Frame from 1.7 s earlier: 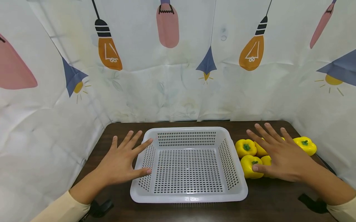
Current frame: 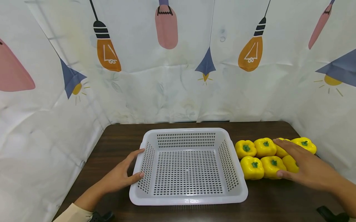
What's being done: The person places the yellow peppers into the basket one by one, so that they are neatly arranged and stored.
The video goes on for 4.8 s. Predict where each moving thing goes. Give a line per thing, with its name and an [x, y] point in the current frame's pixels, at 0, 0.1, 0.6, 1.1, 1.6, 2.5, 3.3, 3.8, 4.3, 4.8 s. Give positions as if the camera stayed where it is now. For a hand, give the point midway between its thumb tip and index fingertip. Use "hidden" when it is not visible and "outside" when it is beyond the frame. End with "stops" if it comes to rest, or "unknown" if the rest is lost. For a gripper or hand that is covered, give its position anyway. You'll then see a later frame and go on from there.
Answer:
yellow bell pepper: [291, 164] [291, 164] [291, 164] [291, 164] [291, 164] [296, 167] [297, 166] [301, 160] [298, 153] [290, 148]
right hand: [272, 157] [274, 158] [282, 159] [287, 161] [288, 164] [291, 165] [296, 165] [300, 159] [297, 151] [289, 145]

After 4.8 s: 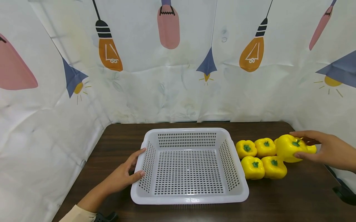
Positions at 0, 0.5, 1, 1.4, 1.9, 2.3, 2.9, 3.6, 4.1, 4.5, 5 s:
yellow bell pepper: [291, 149] [282, 144] [273, 141] [266, 137] [259, 135] [252, 134] [241, 133] [229, 132] [221, 131] [215, 130] [209, 131]
right hand: [290, 145] [281, 141] [271, 138] [265, 136] [257, 133] [249, 132] [238, 131] [225, 130] [217, 128] [212, 128] [204, 129]

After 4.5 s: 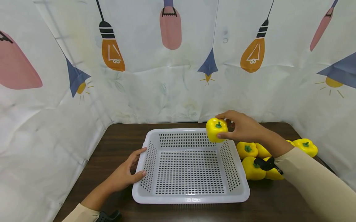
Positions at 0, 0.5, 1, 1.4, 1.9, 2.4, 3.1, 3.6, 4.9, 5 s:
yellow bell pepper: [216, 130] [210, 131] [203, 132] [199, 133] [192, 135] [187, 137] [180, 139] [176, 141] [164, 147] [163, 147]
right hand: [212, 128] [205, 129] [198, 130] [194, 131] [187, 133] [181, 135] [174, 138] [170, 139] [157, 146] [156, 146]

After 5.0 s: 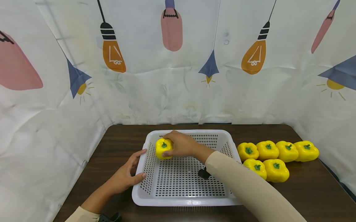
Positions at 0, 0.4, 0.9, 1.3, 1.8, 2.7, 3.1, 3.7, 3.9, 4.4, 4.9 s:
right hand: [157, 148] [156, 148] [156, 149] [156, 148] [162, 141] [182, 140] [191, 140] [210, 138] [214, 138] [226, 138] [240, 138]

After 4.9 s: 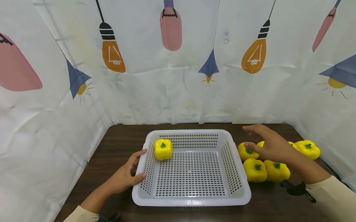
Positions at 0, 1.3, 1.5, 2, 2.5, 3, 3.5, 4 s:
yellow bell pepper: [277, 171] [277, 171] [277, 171] [277, 171] [277, 171] [277, 170] [278, 168] [279, 162]
right hand: [240, 138] [265, 154] [268, 158] [271, 163] [275, 168] [276, 170] [277, 167] [281, 160]

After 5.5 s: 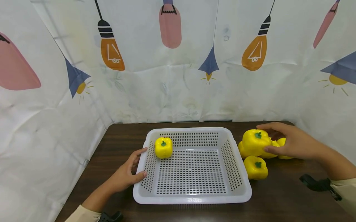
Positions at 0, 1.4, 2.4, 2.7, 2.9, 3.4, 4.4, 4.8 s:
yellow bell pepper: [257, 142] [231, 141] [213, 143] [209, 144] [206, 145] [199, 146] [186, 149] [182, 151]
right hand: [257, 140] [231, 138] [211, 142] [207, 143] [204, 144] [197, 145] [183, 148] [178, 151]

